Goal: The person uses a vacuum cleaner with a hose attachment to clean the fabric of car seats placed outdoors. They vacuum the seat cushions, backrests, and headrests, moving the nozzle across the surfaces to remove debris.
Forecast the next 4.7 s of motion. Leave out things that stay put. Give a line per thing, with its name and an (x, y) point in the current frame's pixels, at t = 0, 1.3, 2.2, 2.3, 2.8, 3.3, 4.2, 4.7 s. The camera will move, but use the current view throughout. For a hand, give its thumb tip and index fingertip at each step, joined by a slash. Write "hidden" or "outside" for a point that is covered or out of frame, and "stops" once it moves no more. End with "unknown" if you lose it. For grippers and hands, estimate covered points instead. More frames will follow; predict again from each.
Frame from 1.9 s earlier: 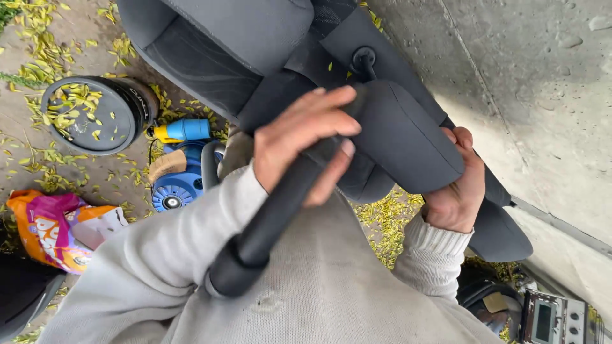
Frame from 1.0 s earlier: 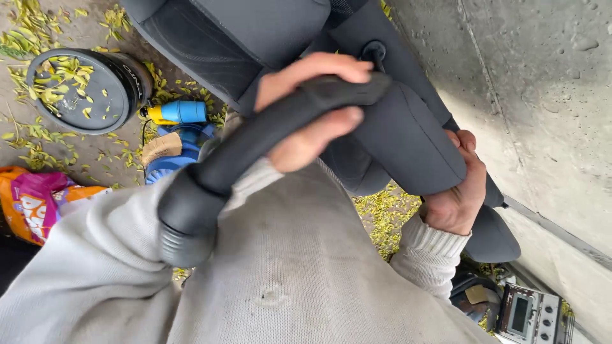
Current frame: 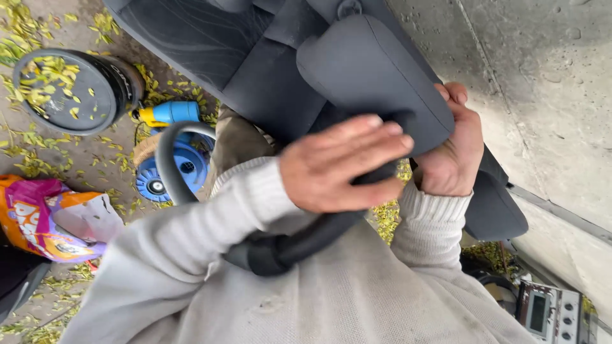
black vacuum nozzle with ribbed grey hose: (337, 220) (249, 96) outside outside (227, 137) (181, 127) (219, 178) (305, 188)
left hand: (369, 172)/(384, 168) (298, 48)/(285, 36) outside outside (275, 48)/(285, 29) (231, 12)/outside (261, 57)/(267, 38) (312, 103)/(331, 85)
right hand: (439, 93)/(459, 93) (524, 60)/(529, 62) (525, 69)/(529, 71) (517, 87)/(526, 84) (510, 99)/(524, 98) (498, 97)/(508, 94) (471, 120)/(477, 114) (467, 119)/(472, 113)

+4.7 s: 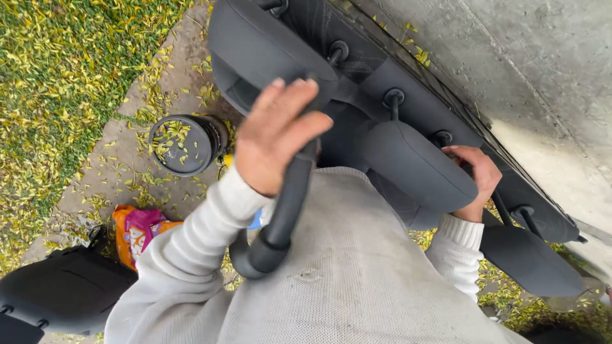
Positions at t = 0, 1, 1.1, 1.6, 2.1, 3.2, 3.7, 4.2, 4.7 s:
black vacuum nozzle with ribbed grey hose: (296, 182) (292, 186) (279, 184) (304, 176) (327, 158) (317, 168) (232, 136) (196, 123) (224, 93)
left hand: (303, 125)/(311, 111) (289, 145)/(298, 140) (284, 142)/(298, 140) (313, 153)/(321, 149) (333, 142)/(337, 142) (323, 149)/(330, 149) (271, 97)/(263, 110) (248, 102)/(234, 92) (260, 92)/(247, 76)
right hand: (451, 155)/(454, 150) (447, 151)/(454, 143) (447, 151)/(454, 144) (448, 149)/(457, 141) (450, 144)/(457, 135) (465, 146)/(471, 137) (483, 161)/(487, 149) (485, 183)/(500, 176) (492, 179)/(507, 167)

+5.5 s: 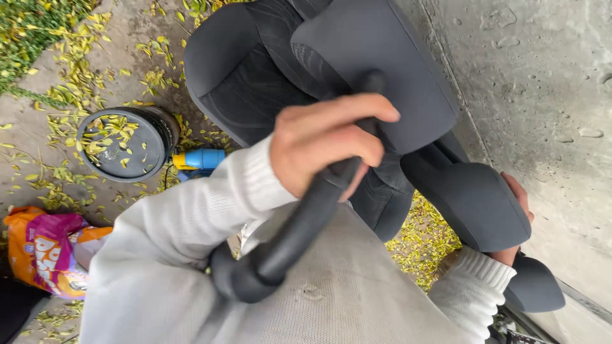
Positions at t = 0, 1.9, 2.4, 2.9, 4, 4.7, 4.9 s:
black vacuum nozzle with ribbed grey hose: (320, 196) (359, 122) (473, 22) (493, 69) (446, 55) (460, 101) (444, 65)
left hand: (366, 146)/(358, 145) (401, 111)/(403, 90) outside (546, 42)/(578, 32) (524, 25)/(540, 4) (495, 72)/(523, 66) (480, 39)/(487, 18)

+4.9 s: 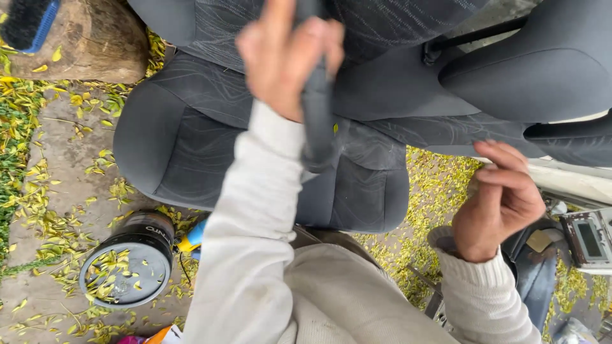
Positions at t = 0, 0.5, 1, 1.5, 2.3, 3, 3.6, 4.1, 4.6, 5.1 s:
black vacuum nozzle with ribbed grey hose: (316, 86) (348, 100) (366, 113) (356, 120) (319, 100) (426, 243) (458, 329) (408, 237) (154, 5) hidden
left hand: (332, 32)/(322, 22) (355, 56)/(352, 45) (358, 84)/(366, 76) (354, 94)/(353, 88) (337, 60)/(306, 60) (437, 223)/(453, 240) (423, 304)/outside (420, 253)/(391, 202) outside/(157, 3) outside
right hand: (493, 164)/(487, 178) (458, 156)/(453, 167) (449, 149)/(445, 160) (445, 157)/(441, 163) (443, 158)/(439, 162) (474, 234)/(406, 194) outside/(480, 340) (463, 186)/(451, 147) (398, 170)/(411, 122) (381, 166)/(393, 116)

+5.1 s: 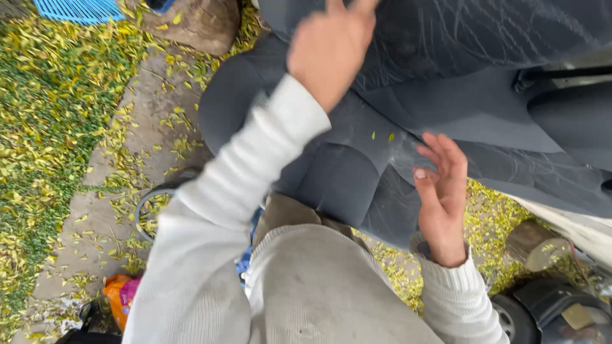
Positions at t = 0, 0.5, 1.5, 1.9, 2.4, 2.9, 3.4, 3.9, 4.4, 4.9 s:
black vacuum nozzle with ribbed grey hose: hidden hidden (354, 35) (315, 66) (269, 103) (410, 92) (295, 90) (301, 88) (382, 95) (293, 81)
left hand: (358, 11)/(346, 9) outside (330, 42)/outside (316, 14)/outside (344, 71)/(374, 33) (390, 106)/(429, 85) (369, 65)/(373, 47) (354, 61)/(355, 45) (369, 91)/(392, 74) (350, 79)/(375, 64)
right hand: (419, 175)/(441, 136) (421, 169)/(440, 133) (368, 141)/(372, 121) (368, 142)/(371, 124) (381, 153)/(387, 134) (395, 157)/(404, 140) (394, 155)/(399, 141) (392, 153)/(397, 139) (386, 149)/(388, 136) (385, 148)/(386, 135)

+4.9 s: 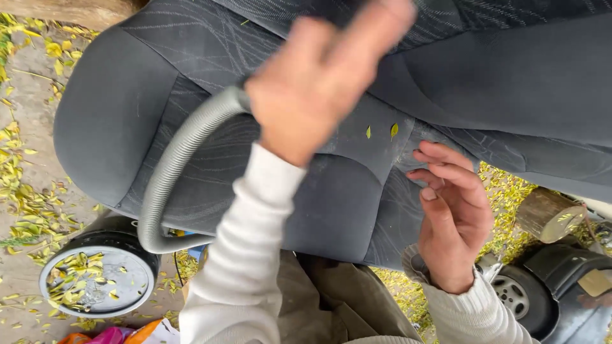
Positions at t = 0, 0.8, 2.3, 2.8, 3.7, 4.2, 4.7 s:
black vacuum nozzle with ribbed grey hose: (244, 96) (233, 102) (206, 82) (158, 83) (145, 104) (156, 93) (162, 87)
left hand: (349, 72)/(405, 41) (344, 73)/(383, 34) (324, 21)/outside outside outside unknown
right hand: (427, 189)/(430, 170) (435, 179)/(441, 161) (418, 168)/(422, 147) (424, 167)/(427, 142) (404, 171)/(402, 141) (394, 171)/(390, 140) (406, 161)/(405, 126)

